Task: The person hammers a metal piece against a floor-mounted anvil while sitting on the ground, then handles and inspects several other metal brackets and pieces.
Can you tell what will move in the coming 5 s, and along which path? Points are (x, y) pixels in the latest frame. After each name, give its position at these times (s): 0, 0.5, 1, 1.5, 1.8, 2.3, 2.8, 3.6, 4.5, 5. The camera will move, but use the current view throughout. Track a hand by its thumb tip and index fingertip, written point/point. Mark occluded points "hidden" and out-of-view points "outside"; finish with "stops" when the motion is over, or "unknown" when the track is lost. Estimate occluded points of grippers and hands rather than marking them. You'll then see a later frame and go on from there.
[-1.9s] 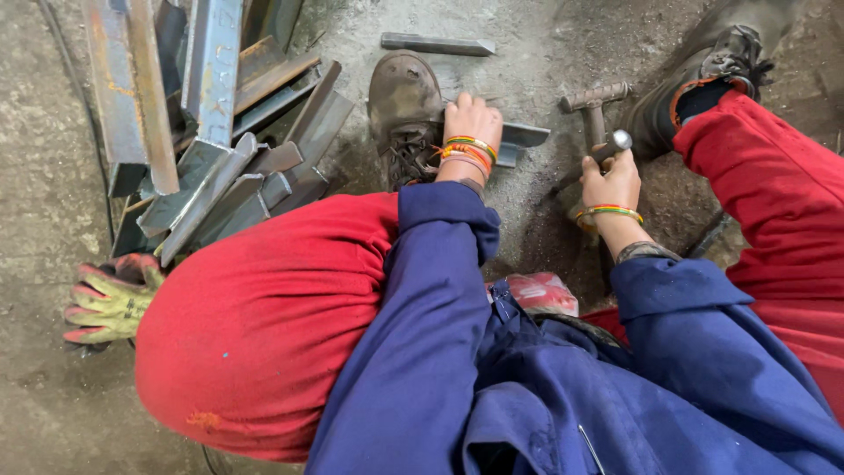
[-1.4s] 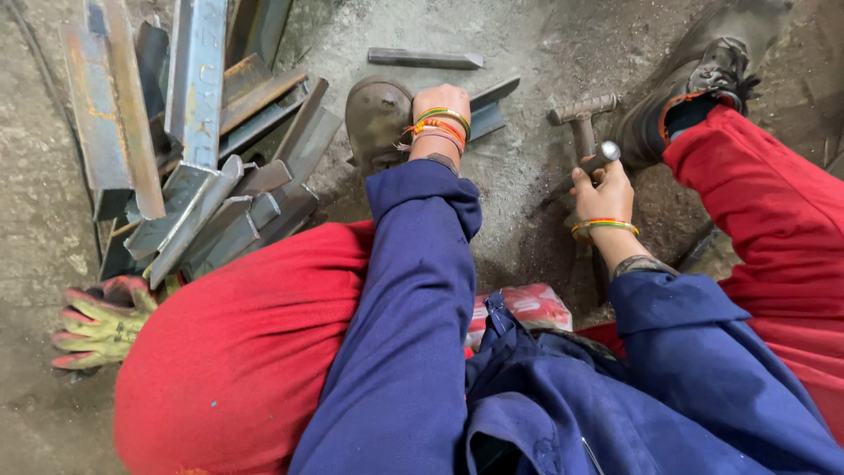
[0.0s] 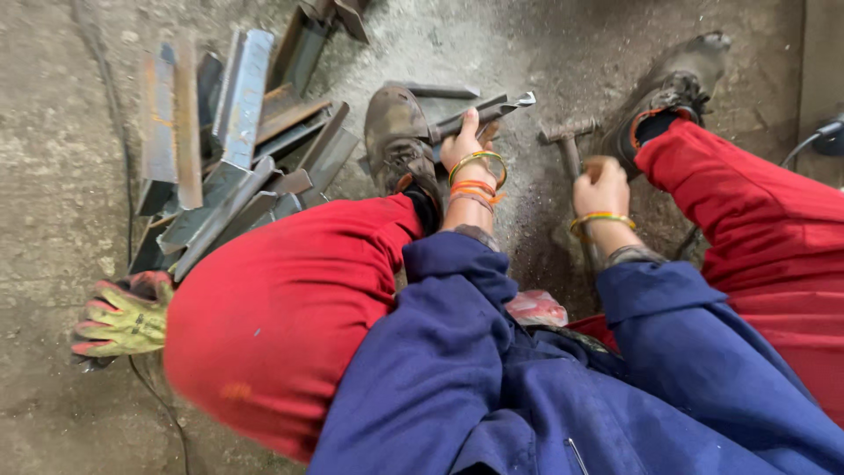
dark round steel punch: (481, 115) (495, 117) (473, 125) (465, 108) (472, 126) (470, 126) (478, 116) (503, 111) stops
steel-handled hammer: (574, 166) (576, 184) (585, 183) (584, 194) (581, 194) (573, 174) (558, 178) (594, 134) (627, 112) (683, 122)
left hand: (471, 108)/(474, 119) (476, 111)/(475, 114) (481, 119)/(472, 105) (471, 105)/(465, 99) (466, 121)/(462, 117) (482, 123)/(473, 115) (492, 115)/(485, 104) (512, 117)/(503, 107) stops
right hand: (585, 174)/(591, 162) (572, 214)/(575, 206) (592, 203)/(604, 195) (584, 218)/(603, 211) (571, 212)/(583, 215) (554, 172)/(560, 179) (549, 176)/(552, 186) (579, 164)/(599, 145) (612, 150)/(611, 164) (647, 161)/(635, 166)

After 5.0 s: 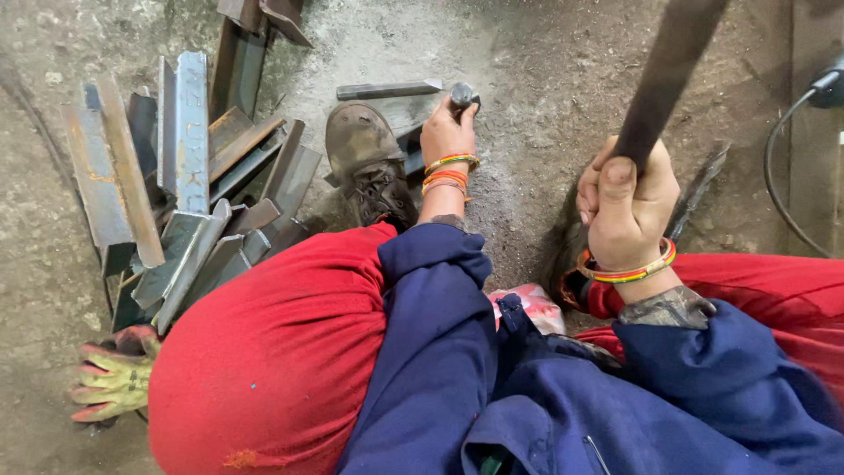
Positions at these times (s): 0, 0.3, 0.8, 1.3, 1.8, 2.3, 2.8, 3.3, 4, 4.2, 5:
dark round steel punch: (459, 102) (455, 103) (463, 102) (470, 108) (457, 107) (462, 116) (472, 109) (455, 105) (470, 111) (479, 109) (464, 109)
steel-handled hammer: (655, 99) (533, 146) (522, 148) (522, 159) (679, 103) (513, 158) (519, 148) (661, 90) (561, 121) (727, 124) (671, 99)
left hand: (474, 104)/(460, 96) (472, 102)/(459, 98) (479, 106)/(465, 98) (482, 112)/(470, 100) (474, 109)/(462, 105) (475, 112)/(465, 105) (481, 121)/(473, 107) (470, 109)/(458, 104) (479, 113)/(468, 106) stops
right hand: (616, 171)/(604, 170) (533, 179)/(550, 195) (523, 176)/(542, 186) (522, 180)/(538, 190) (643, 162)/(625, 160) (518, 182)/(535, 197) (520, 187)/(535, 197) (637, 137)/(617, 158) (559, 164)/(560, 183) (670, 155)/(653, 149) (652, 139)/(630, 160)

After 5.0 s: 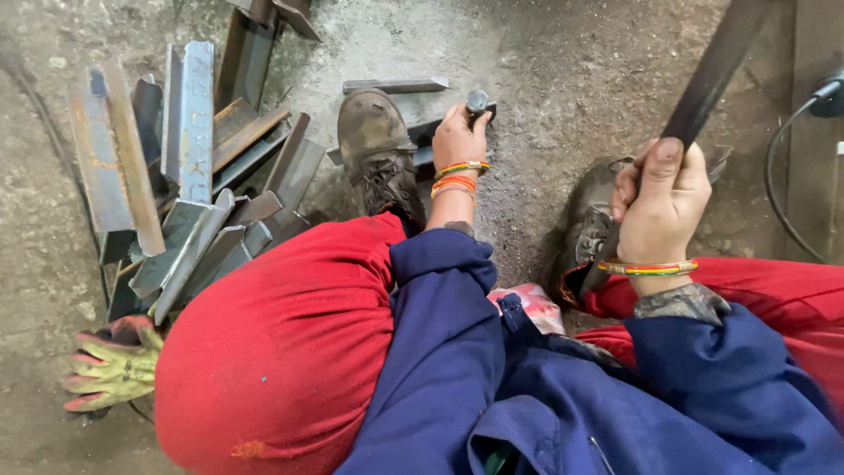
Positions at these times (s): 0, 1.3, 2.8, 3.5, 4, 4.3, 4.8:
steel-handled hammer: (695, 103) (649, 98) (538, 152) (639, 117) (622, 121) (529, 168) (637, 116)
right hand: (674, 143)/(648, 164) (635, 133)/(624, 154) (542, 183)/(557, 199) (617, 165)/(609, 173) (608, 168)/(600, 181) (536, 198)/(556, 205) (620, 153)/(610, 171)

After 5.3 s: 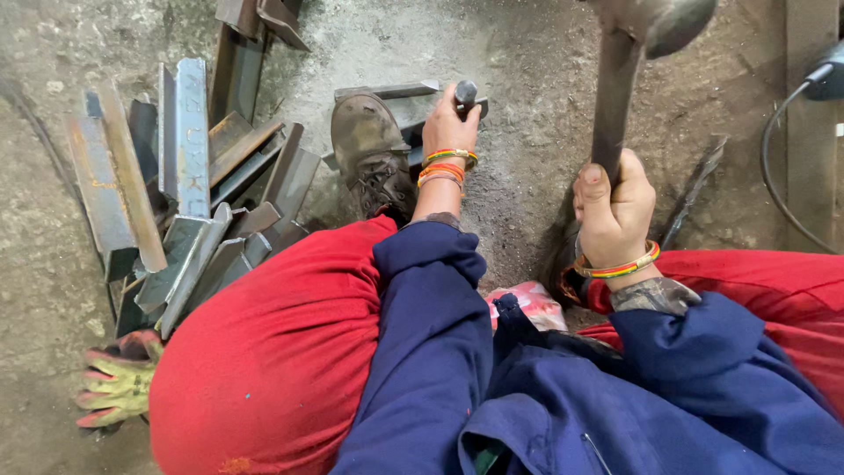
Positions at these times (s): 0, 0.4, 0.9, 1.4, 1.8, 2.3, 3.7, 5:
dark round steel punch: (464, 100) (471, 101) (478, 102) (474, 107) (469, 106) (450, 109) (499, 252) (499, 252)
steel-handled hammer: (611, 121) (603, 119) (598, 118) (564, 135) (632, 110) (543, 144) (570, 168) (545, 185)
left hand: (481, 106)/(467, 92) (488, 107)/(476, 94) (490, 110)/(478, 94) (486, 113)/(472, 101) (485, 107)/(470, 98) (467, 109)/(456, 102) outside (244, 166)/(206, 138)
right hand: (591, 167)/(589, 177) (592, 163)/(585, 179) (590, 165)/(586, 177) (561, 173)/(567, 193) (616, 151)/(606, 167) (545, 179)/(554, 198) (547, 175)/(544, 189) (529, 207)/(544, 213)

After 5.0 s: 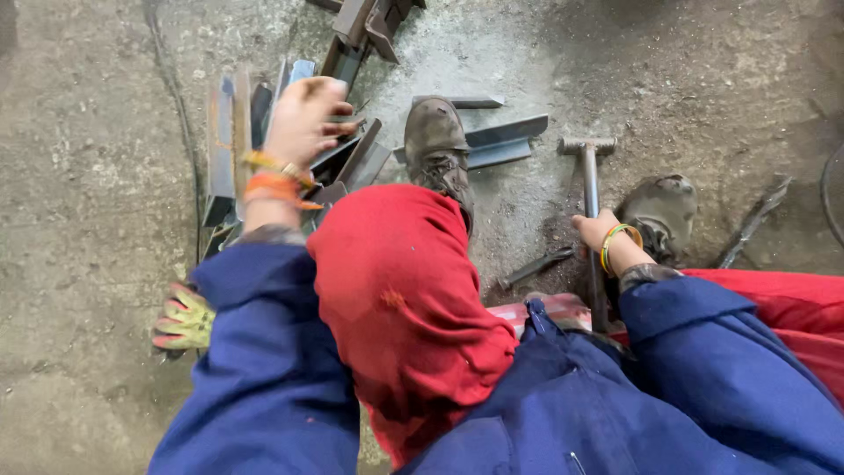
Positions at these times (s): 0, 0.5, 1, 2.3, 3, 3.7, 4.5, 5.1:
steel-handled hammer: (592, 201) (594, 197) (586, 195) (599, 188) (583, 186) (582, 188) (582, 189) (582, 181)
grey flat-tipped steel chisel: (459, 102) (459, 95) (477, 75) (593, 170) (493, 136) (504, 134) (517, 122) (524, 111)
left hand: (355, 110)/(330, 90) (468, 91)/(464, 88) (468, 88)/(469, 81) (579, 194)/(566, 163) (498, 146)/(483, 147) (512, 132)/(501, 127) (535, 125)/(524, 110) (536, 116)/(523, 102)
right hand: (574, 218)/(588, 228) (575, 224)/(596, 227) (570, 221)/(589, 223) (583, 209)/(596, 217) (567, 210)/(591, 209) (565, 213)/(587, 213) (569, 211)/(582, 214) (570, 201)/(578, 210)

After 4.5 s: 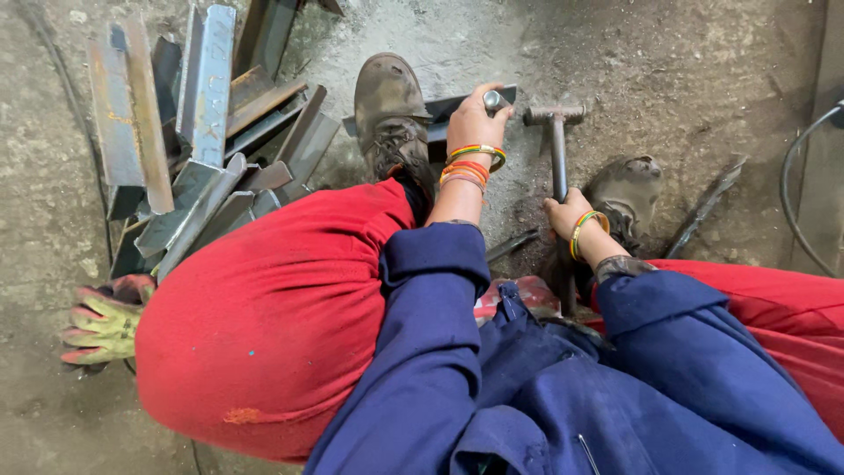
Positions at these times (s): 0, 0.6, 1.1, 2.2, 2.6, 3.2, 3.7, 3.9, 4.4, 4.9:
steel-handled hammer: (559, 174) (560, 167) (642, 109) (555, 138) (574, 129) (676, 114) (629, 103) (652, 106) (592, 123) (562, 148)
grey flat-tipped steel chisel: (491, 104) (499, 90) (497, 86) (504, 91) (507, 93) (503, 87) (493, 89) (498, 85) (507, 80) (502, 84)
left hand: (511, 107)/(498, 89) (512, 97)/(497, 78) (516, 90)/(502, 73) (516, 97)/(506, 74) (517, 101)/(507, 81) (512, 97)/(501, 73) (509, 94)/(496, 73) (511, 92)/(497, 66) (513, 94)/(506, 70) (510, 95)/(497, 74)
right hand: (544, 199)/(558, 202) (547, 190)/(554, 199) (622, 141)/(611, 151) (548, 165)/(562, 179) (562, 162)/(577, 170) (638, 153)/(636, 158) (605, 145)/(606, 160) (632, 135)/(624, 151) (577, 153)/(583, 173) (554, 179)/(565, 190)

